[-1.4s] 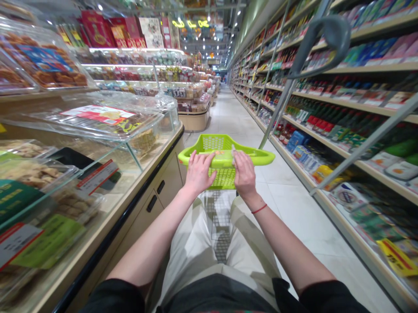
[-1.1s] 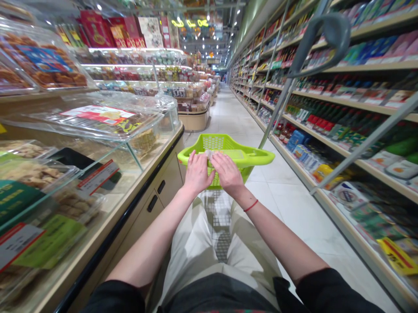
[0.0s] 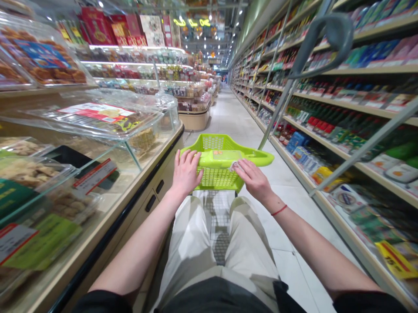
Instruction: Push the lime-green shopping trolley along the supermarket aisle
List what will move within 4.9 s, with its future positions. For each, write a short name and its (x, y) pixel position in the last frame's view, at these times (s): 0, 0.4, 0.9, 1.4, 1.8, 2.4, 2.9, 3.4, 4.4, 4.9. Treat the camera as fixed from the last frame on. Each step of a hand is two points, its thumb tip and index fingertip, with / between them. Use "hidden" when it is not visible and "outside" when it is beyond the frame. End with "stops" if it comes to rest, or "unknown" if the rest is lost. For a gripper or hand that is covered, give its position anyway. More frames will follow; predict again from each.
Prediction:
small white wipe: (234, 166) (203, 163) (223, 169) (226, 168) (229, 167) (219, 155) (200, 155) hidden hidden (221, 149)
left hand: (202, 169)/(204, 154) (199, 170)/(202, 156) (196, 171)/(203, 157) (193, 170)/(201, 158) (194, 171)/(204, 159) (192, 170)/(201, 159) (200, 169)/(202, 158) (208, 169)/(206, 157) stops
right hand: (246, 176)/(233, 169) (208, 175)/(198, 170) (233, 176)/(221, 172) (201, 175)/(192, 170) (239, 173)/(226, 167) (227, 157)/(220, 156) (202, 153)/(203, 158) (237, 145)/(239, 147) (228, 147)/(230, 150) (223, 156)/(218, 154)

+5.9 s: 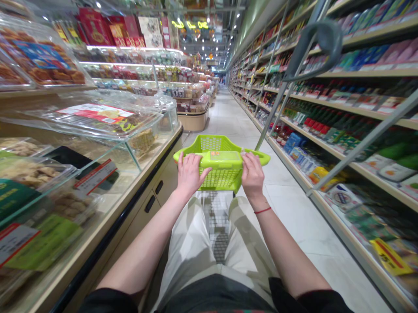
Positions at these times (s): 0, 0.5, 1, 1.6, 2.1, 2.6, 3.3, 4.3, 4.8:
small white wipe: (244, 152) (207, 155) (256, 153) (248, 154) (248, 156) (229, 153) hidden (255, 153) (229, 154)
left hand: (208, 167)/(203, 159) (206, 168)/(203, 158) (208, 168)/(203, 158) (204, 168)/(199, 158) (215, 168)/(208, 149) (215, 168)/(219, 153) (217, 169)/(219, 153) (221, 170)/(222, 153) (223, 169)/(224, 153)
right hand: (245, 163)/(239, 155) (206, 163)/(201, 157) (256, 160)/(251, 153) (250, 162)/(244, 155) (248, 156)/(243, 156) (229, 162)/(224, 158) unknown

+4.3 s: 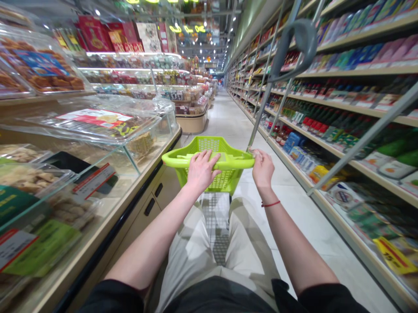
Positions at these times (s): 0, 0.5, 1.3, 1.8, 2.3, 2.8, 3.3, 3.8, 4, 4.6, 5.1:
small white wipe: (253, 154) (226, 155) (239, 155) (227, 154) (241, 158) (242, 158) (227, 156) (223, 151) (201, 151) (203, 152) (204, 153)
right hand: (258, 154)/(253, 151) (236, 168)/(228, 155) (247, 167)/(239, 155) (224, 170)/(221, 157) (245, 168)/(239, 158) (251, 169)/(243, 158) (229, 163)/(222, 158) (225, 152)/(220, 151) (202, 148)/(203, 153) (219, 148)/(222, 152) (207, 150)/(208, 154)

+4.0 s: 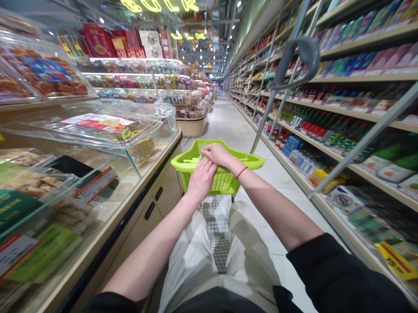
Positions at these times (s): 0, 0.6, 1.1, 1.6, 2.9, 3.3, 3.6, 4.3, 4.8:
small white wipe: (202, 155) (203, 156) (205, 157) (220, 156) (197, 165) (211, 163) (210, 166) (216, 169) (242, 167)
left hand: (213, 172)/(219, 163) (215, 172)/(219, 163) (215, 173)/(218, 163) (196, 174)/(193, 161) (195, 174)/(191, 155) (197, 173)/(194, 163) (198, 172)/(193, 164) stops
right hand: (203, 152)/(204, 157) (219, 152)/(223, 155) (208, 154)/(209, 157) (220, 158)/(218, 159) (206, 173)/(195, 165) (217, 172)/(210, 164) (220, 174)/(210, 166) (224, 177)/(214, 169) (246, 174)/(239, 165)

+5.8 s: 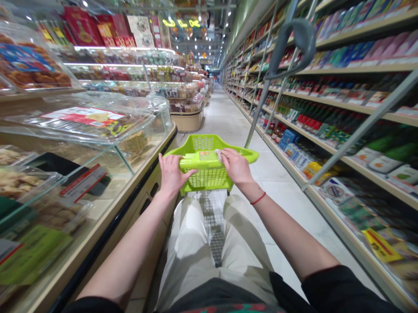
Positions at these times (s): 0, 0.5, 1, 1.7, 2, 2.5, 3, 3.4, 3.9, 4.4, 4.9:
small white wipe: (219, 156) (204, 151) hidden hidden hidden hidden (221, 151) (193, 156) (230, 151) (230, 152) (201, 153)
right hand: (220, 155)/(215, 152) (206, 152)/(203, 155) (186, 150)/(191, 149) (201, 146)/(205, 143) (205, 145)/(210, 144) (188, 153)/(189, 157) (225, 152)/(219, 151) (195, 164)/(188, 159) (231, 156)/(224, 150) (235, 156)/(229, 152) (203, 161)/(196, 157)

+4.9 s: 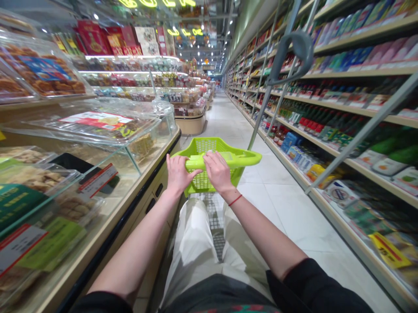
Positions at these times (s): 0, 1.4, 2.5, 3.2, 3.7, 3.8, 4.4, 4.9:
small white wipe: (205, 155) (220, 154) hidden hidden hidden hidden hidden hidden
right hand: (207, 162)/(200, 158) (223, 160)/(215, 154) (200, 158)/(196, 158) (200, 162)/(195, 158) (208, 150)/(209, 149) (212, 149)/(214, 149) (208, 150)/(209, 149) (228, 150)/(226, 151)

